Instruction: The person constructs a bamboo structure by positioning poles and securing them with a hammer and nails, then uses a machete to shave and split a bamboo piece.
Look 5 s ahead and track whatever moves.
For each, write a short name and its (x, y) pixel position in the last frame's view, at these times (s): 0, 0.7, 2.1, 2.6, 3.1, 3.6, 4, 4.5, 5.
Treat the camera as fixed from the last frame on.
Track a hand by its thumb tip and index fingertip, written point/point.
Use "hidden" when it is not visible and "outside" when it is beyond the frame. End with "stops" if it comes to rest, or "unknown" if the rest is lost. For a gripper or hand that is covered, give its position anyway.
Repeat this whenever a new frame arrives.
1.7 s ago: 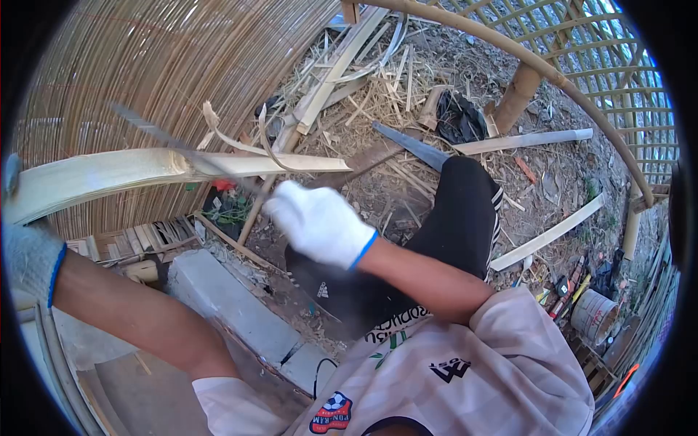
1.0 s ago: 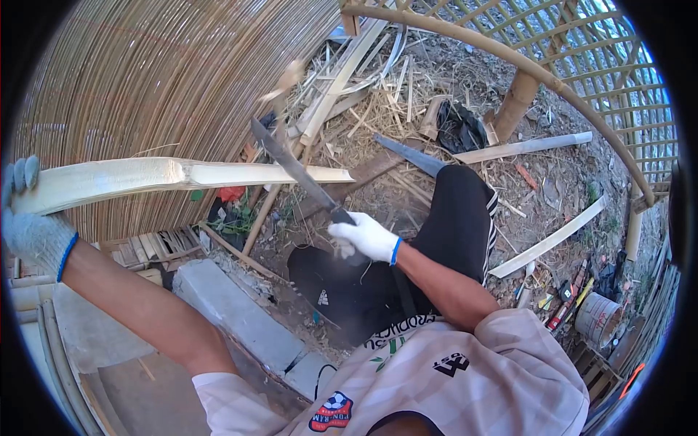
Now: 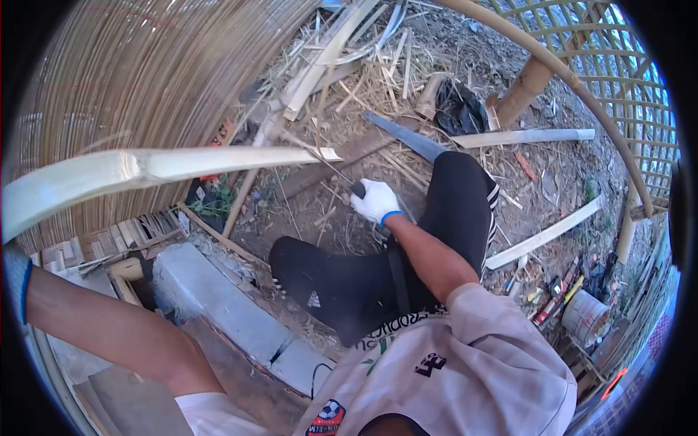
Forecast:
long split bamboo piece: (131, 168) (125, 165) (125, 197) (119, 187) (126, 183) (129, 190) (133, 185) (127, 178) (128, 174)
machete with dark handle: (327, 165) (334, 155) (307, 179) (183, 203) (140, 252) (249, 177) (275, 172) (333, 171) (347, 170)
right hand: (349, 195)/(357, 190) (352, 197)/(355, 201) (325, 211)/(339, 215) (282, 283)/(289, 262) (271, 296)/(276, 261) (307, 226)/(325, 213) (310, 208)/(327, 203) (353, 194)/(369, 196) (363, 192)/(378, 198)

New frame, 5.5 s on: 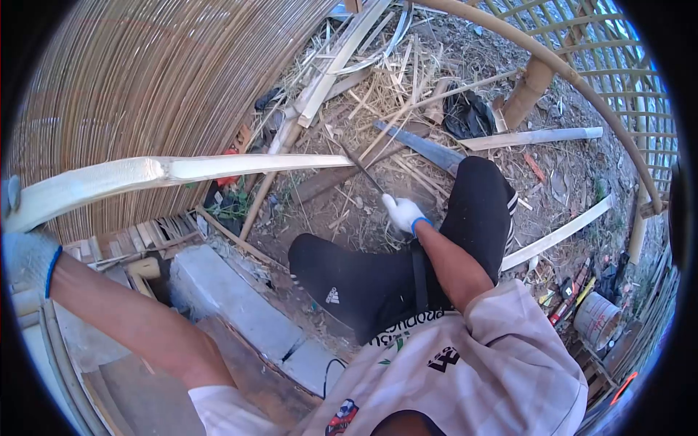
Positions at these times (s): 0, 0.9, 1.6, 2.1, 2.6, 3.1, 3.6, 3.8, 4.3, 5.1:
long split bamboo piece: (153, 171) (153, 196) (150, 197) (148, 187) (150, 173) (131, 186) (132, 183) (136, 181) (143, 176) (141, 157)
machete with dark handle: (365, 173) (343, 187) (352, 188) (366, 190) (370, 195) (287, 160) (235, 179) (269, 170) (378, 183) (316, 162)
right hand: (382, 196)/(393, 208) (358, 215)/(371, 216) (368, 216)/(382, 217) (375, 215)/(389, 221) (378, 217)/(391, 224) (328, 220)/(342, 207) (286, 244)/(312, 231) (308, 225)/(330, 218) (389, 206)/(405, 206) (337, 205)/(350, 204)

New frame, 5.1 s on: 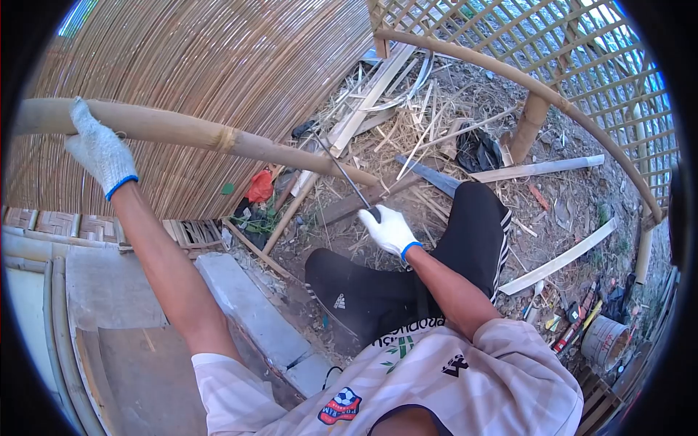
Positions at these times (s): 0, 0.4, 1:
long split bamboo piece: (213, 137) (209, 140) (200, 149)
machete with dark handle: (346, 177) (392, 198) (434, 137)
left hand: (78, 99)/(94, 105) (81, 106)/(89, 115) (68, 144)/(82, 148)
right hand: (361, 213)/(371, 216) (399, 222)/(411, 229) (414, 185)/(417, 187)

